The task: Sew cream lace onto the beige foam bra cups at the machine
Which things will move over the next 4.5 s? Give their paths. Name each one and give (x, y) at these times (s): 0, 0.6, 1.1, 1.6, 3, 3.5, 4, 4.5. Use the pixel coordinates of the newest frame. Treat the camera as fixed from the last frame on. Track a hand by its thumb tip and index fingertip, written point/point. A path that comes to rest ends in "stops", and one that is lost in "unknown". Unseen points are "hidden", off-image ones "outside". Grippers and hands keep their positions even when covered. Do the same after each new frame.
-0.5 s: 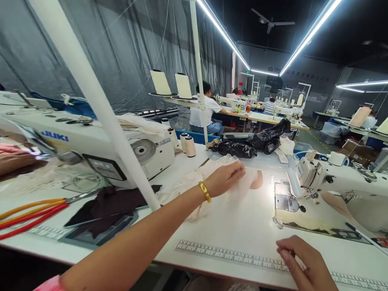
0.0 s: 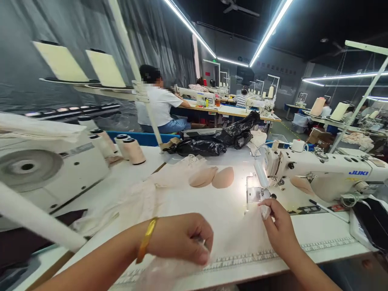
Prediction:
cream lace and mesh piece: (176, 272) (184, 244) (174, 275) (167, 277) (221, 228) (233, 225) (237, 244) (220, 186)
black thread snips: (305, 210) (305, 210) (277, 219) (239, 226) (302, 214) stops
beige foam bra cup: (223, 178) (223, 178) (223, 178) (223, 178) (226, 178) (232, 194) (245, 236) (228, 199)
left hand: (212, 255)/(202, 254) (206, 214)/(197, 231) (231, 232)/(222, 217) (222, 238)/(233, 222) (231, 183)/(230, 182) (222, 191)/(221, 184) (243, 248)/(248, 219) (220, 211)/(221, 208)
right hand: (264, 211)/(259, 211) (302, 214)/(297, 208) (278, 219)/(276, 219) (250, 224)/(250, 235) (246, 206)/(250, 214) (248, 201)/(248, 211) (248, 229)/(244, 232) (246, 212)/(238, 215)

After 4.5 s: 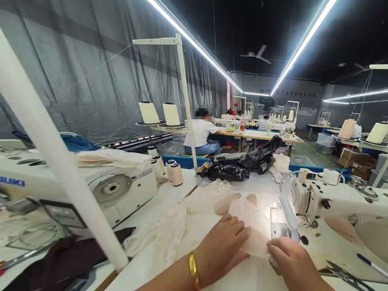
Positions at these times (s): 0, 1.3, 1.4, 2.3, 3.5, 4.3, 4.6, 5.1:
cream lace and mesh piece: (249, 222) (256, 226) (256, 223) (264, 213) (268, 277) (273, 268) (274, 269) (278, 264)
beige foam bra cup: (255, 234) (285, 249) (286, 247) (282, 226) (276, 288) (283, 278) (282, 279) (292, 276)
left hand: (245, 248)/(247, 245) (283, 248)/(281, 252) (283, 245)/(282, 248) (282, 232)/(287, 238) (280, 286)/(284, 261) (272, 247)/(277, 248) (280, 252)/(281, 249) outside/(296, 289)
right hand: (274, 256)/(265, 258) (302, 252)/(290, 252) (303, 252)/(291, 251) (307, 252)/(293, 247) (290, 282)/(285, 255) (290, 276)/(296, 244) (296, 273)/(295, 248) (303, 283)/(299, 257)

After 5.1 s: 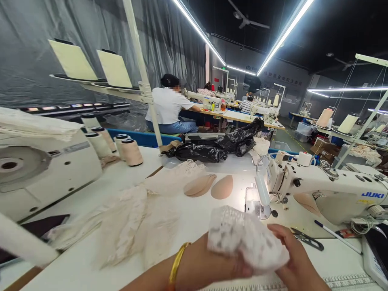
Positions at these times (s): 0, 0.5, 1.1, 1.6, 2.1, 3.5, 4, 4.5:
cream lace and mesh piece: (246, 238) (260, 261) (264, 260) (262, 256) (259, 245) hidden hidden (264, 223)
beige foam bra cup: (258, 247) (260, 231) (263, 230) (261, 226) (257, 214) hidden hidden (258, 223)
left hand: (254, 261)/(260, 257) (241, 249)/(248, 253) (245, 250)/(253, 253) (241, 243)/(250, 248) (234, 230)/(243, 231) unknown
right hand: (267, 250)/(266, 230) (272, 223)/(260, 227) (273, 221)/(263, 223) (274, 221)/(264, 222) (277, 225)/(267, 231) unknown

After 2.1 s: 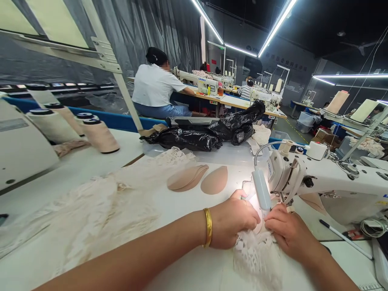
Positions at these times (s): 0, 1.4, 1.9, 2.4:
cream lace and mesh piece: (256, 251) hidden hidden (263, 223)
beige foam bra cup: (255, 213) hidden hidden (256, 224)

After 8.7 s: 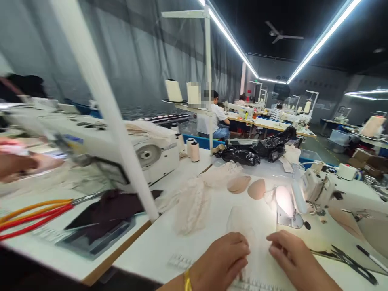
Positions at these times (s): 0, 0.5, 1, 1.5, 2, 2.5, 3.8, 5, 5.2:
cream lace and mesh piece: (244, 230) (252, 239) (262, 250) (257, 261) (262, 250) (261, 261) (270, 222) (271, 215) (271, 216)
beige foam bra cup: (239, 184) (239, 184) (239, 184) (239, 184) (239, 184) (241, 184) (272, 227) (285, 232) (285, 232)

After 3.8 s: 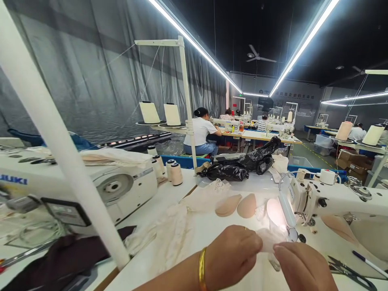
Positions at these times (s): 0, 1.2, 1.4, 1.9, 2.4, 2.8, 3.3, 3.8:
cream lace and mesh piece: (266, 241) (268, 232) (268, 232) (265, 224) (266, 215) (266, 215) (272, 219) (258, 242)
beige foam bra cup: (267, 247) (284, 245) (284, 245) (284, 244) (287, 237) (288, 236) (286, 229) (263, 246)
left hand: (250, 252)/(253, 261) (276, 248)/(276, 255) (275, 247)/(276, 256) (276, 251)/(279, 257) (284, 240)/(280, 244) (285, 237)/(281, 243) (279, 234)/(280, 234) (236, 246)/(249, 231)
right hand: (276, 272)/(269, 251) (300, 256)/(288, 263) (299, 258)/(287, 264) (294, 254)/(285, 253) (298, 245)/(287, 241) (300, 245)/(290, 244) (299, 242)/(292, 244) (278, 242)/(280, 232)

